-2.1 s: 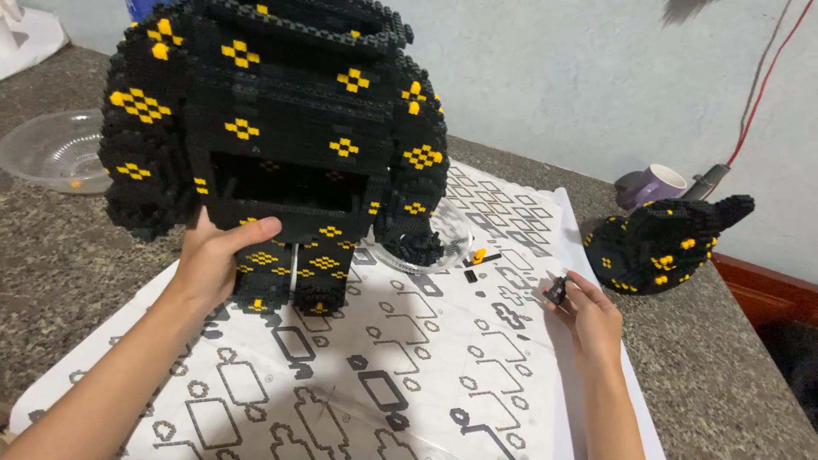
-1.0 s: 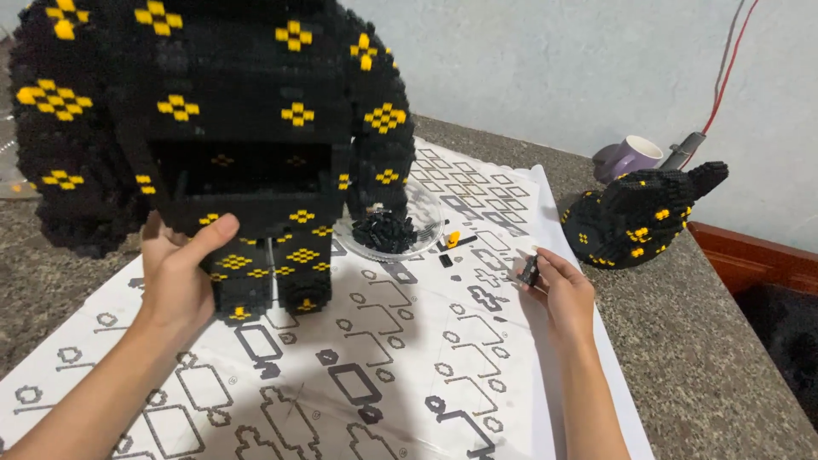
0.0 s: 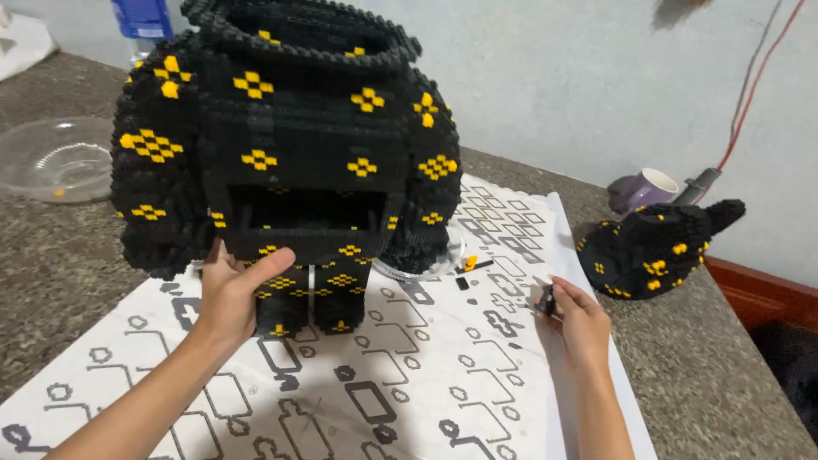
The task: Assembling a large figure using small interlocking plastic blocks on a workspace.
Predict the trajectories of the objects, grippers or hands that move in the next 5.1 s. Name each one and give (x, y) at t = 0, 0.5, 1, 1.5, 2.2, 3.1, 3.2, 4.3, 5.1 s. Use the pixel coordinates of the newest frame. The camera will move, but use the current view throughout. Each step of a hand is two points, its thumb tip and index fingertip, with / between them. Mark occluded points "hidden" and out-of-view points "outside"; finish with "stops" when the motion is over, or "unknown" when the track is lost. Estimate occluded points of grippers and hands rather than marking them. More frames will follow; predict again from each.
small black block assembly: (546, 300) (537, 297) (545, 285) (554, 287) (565, 289) (558, 274) (563, 272) (573, 278) (563, 279)
small black square block: (463, 284) (463, 284) (463, 284) (464, 291) (466, 303) (466, 302) (467, 303) (467, 294) (471, 313)
left hand: (297, 253)/(269, 212) (293, 258)/(268, 213) (472, 407)/(471, 350) (493, 313)/(490, 276) (490, 307)/(488, 283) (468, 305)/(472, 291) (469, 304)/(472, 293) (473, 280)/(478, 286) (474, 287)/(471, 298)
right hand: (553, 288)/(552, 284) (514, 281)/(516, 273) (545, 267)/(539, 258) (555, 267)/(551, 265) (574, 275)/(567, 264) (553, 280)/(566, 258) (561, 278)/(571, 259) (589, 271)/(581, 264) (584, 276)/(569, 266)

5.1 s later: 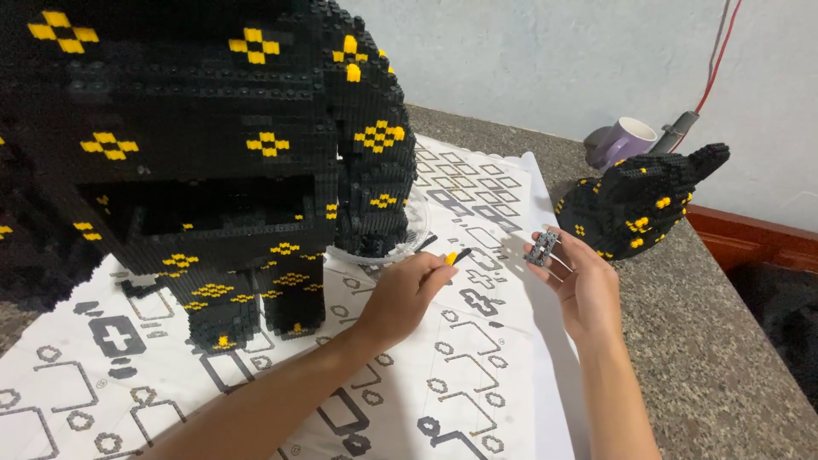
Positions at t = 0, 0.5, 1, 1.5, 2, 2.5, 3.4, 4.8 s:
large black and yellow block figure body: (198, 157) (198, 157) (198, 157) (198, 157) (198, 157) (198, 157) (198, 157) (255, 175)
small black block assembly: (543, 248) (518, 269) (491, 291) (489, 293) stops
left hand: (446, 267)/(445, 279) (467, 310)/(453, 290) (441, 283)/(429, 260) (439, 280)/(423, 254) (419, 283)/(412, 280) (408, 282)/(405, 277) (344, 336)/(334, 286) (204, 66)/(178, 100)
right hand: (566, 242)/(550, 233) (524, 254)/(519, 249) (481, 286)/(479, 267) (483, 282)/(479, 264) (480, 283)/(476, 268) (484, 278)/(481, 266) (481, 275)/(477, 269) (477, 273)/(472, 271)

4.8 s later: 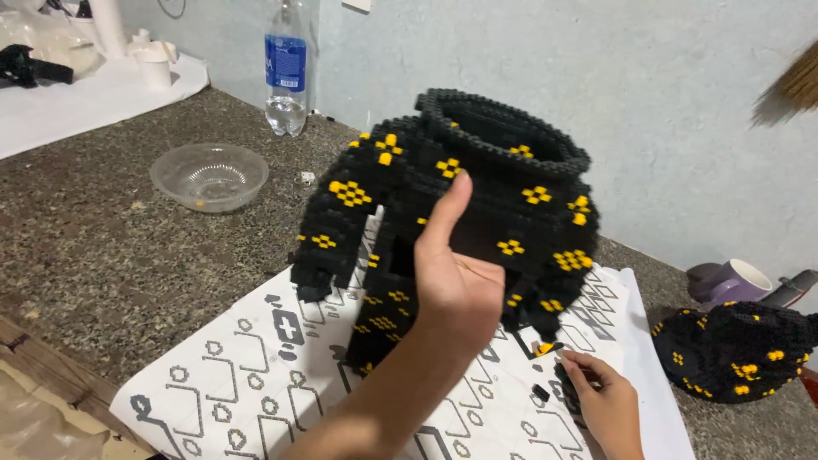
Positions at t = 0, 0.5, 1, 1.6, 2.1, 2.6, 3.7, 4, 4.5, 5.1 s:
large black and yellow block figure body: (454, 243) (558, 297) (579, 334) (573, 335) (577, 333) (575, 336) (571, 341) stops
left hand: (467, 182)/(447, 197) (569, 255)/(565, 216) (571, 281)/(601, 270) (548, 276)/(572, 308) (575, 271)/(658, 242) (586, 426)/(584, 390) (574, 272)/(620, 234) (580, 278)/(635, 252) (587, 273)/(640, 251) (726, 281)/(655, 280)

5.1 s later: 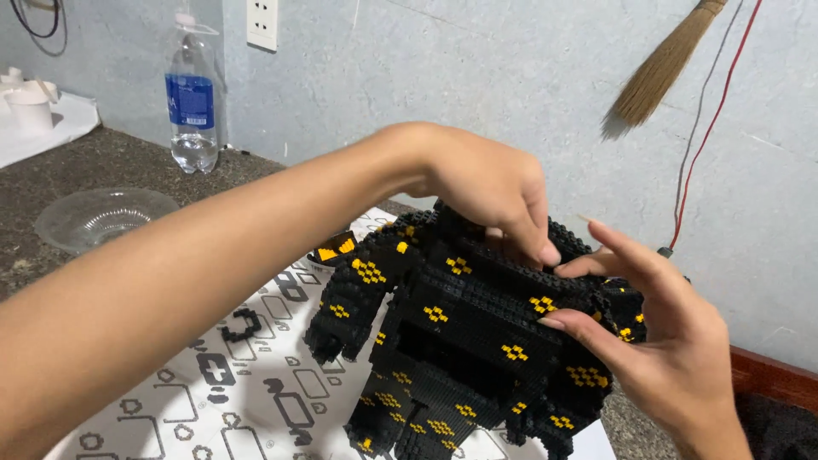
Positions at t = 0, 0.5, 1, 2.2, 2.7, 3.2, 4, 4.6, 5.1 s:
large black and yellow block figure body: (470, 332) (470, 333) (468, 339) (493, 329) (506, 315) (547, 202) (350, 184) (346, 220) (365, 257)
left hand: (556, 264)/(515, 271) (549, 277)/(531, 285) (516, 264)/(506, 265) (423, 397)/(402, 311) (430, 356)/(426, 289) (482, 240)/(509, 203) (313, 209)/(302, 210) (319, 226)/(320, 236) (309, 252)/(350, 274)
right hand: (552, 320)/(595, 224) (552, 323)/(591, 225) (553, 323)/(589, 231) outside/(529, 439) (515, 401)/(532, 356) (631, 284)/(601, 225) (485, 344)/(480, 339) (480, 357)/(475, 350) (432, 332)/(458, 305)

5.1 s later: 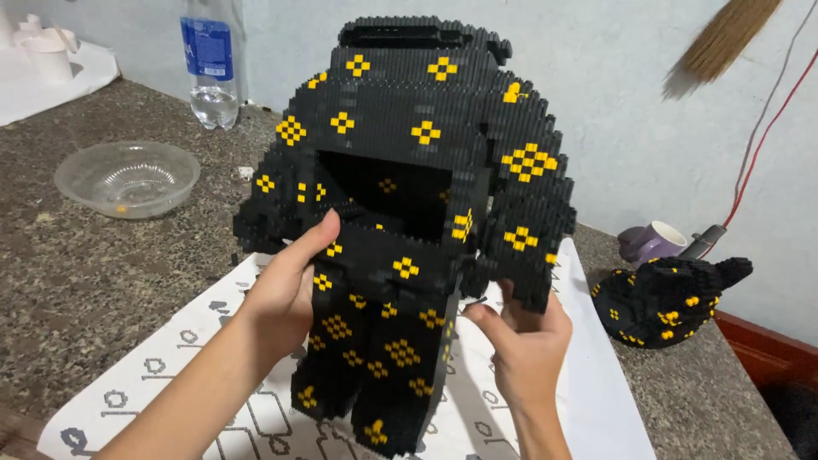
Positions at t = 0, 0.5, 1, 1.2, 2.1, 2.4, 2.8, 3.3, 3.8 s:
large black and yellow block figure body: (396, 224) (419, 235) (445, 231) (448, 233) (428, 244) (429, 246) (434, 242) (448, 231) (445, 248)
left hand: (335, 216)/(379, 243) (341, 228)/(390, 259) (361, 231)/(402, 258) (363, 234)/(407, 265) (362, 329)/(390, 274) (382, 301)/(398, 273) (399, 270)/(372, 222) (427, 264)/(430, 162) (403, 283)/(387, 239)
right hand: (469, 309)/(499, 281) (479, 328)/(524, 279) (511, 347)/(529, 317) (515, 345)/(529, 328) (516, 362)/(619, 335) (526, 330)/(564, 278) (529, 318)/(556, 270) (539, 317)/(599, 273) (547, 346)/(647, 277)

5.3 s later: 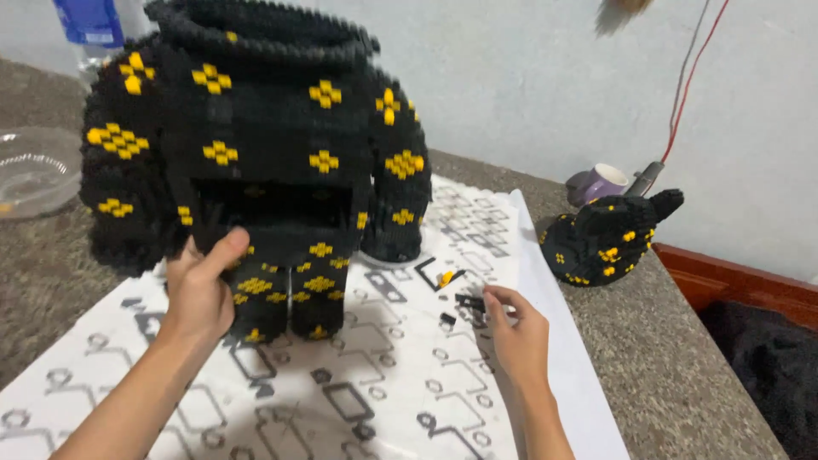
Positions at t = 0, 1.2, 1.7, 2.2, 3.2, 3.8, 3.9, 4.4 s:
small black block assembly: (474, 304) (540, 274) (522, 278) (523, 274) (503, 291) (418, 336) stops
small black square block: (447, 318) (447, 318) (441, 332) (431, 317) (425, 304) (428, 296) (428, 298) (425, 307)
left hand: (243, 239)/(229, 215) (448, 424)/(454, 366) (441, 346)/(445, 326) (433, 315)/(434, 311) (423, 302)/(429, 295) (430, 301)/(432, 286) (428, 295)/(430, 281) (431, 296)/(438, 287)
right hand: (491, 299)/(483, 295) (542, 278)/(546, 273) (520, 286)/(526, 277) (516, 284)/(530, 262) (508, 292)/(509, 277) (420, 324)/(419, 306) (417, 319)/(418, 297) (432, 309)/(427, 294)

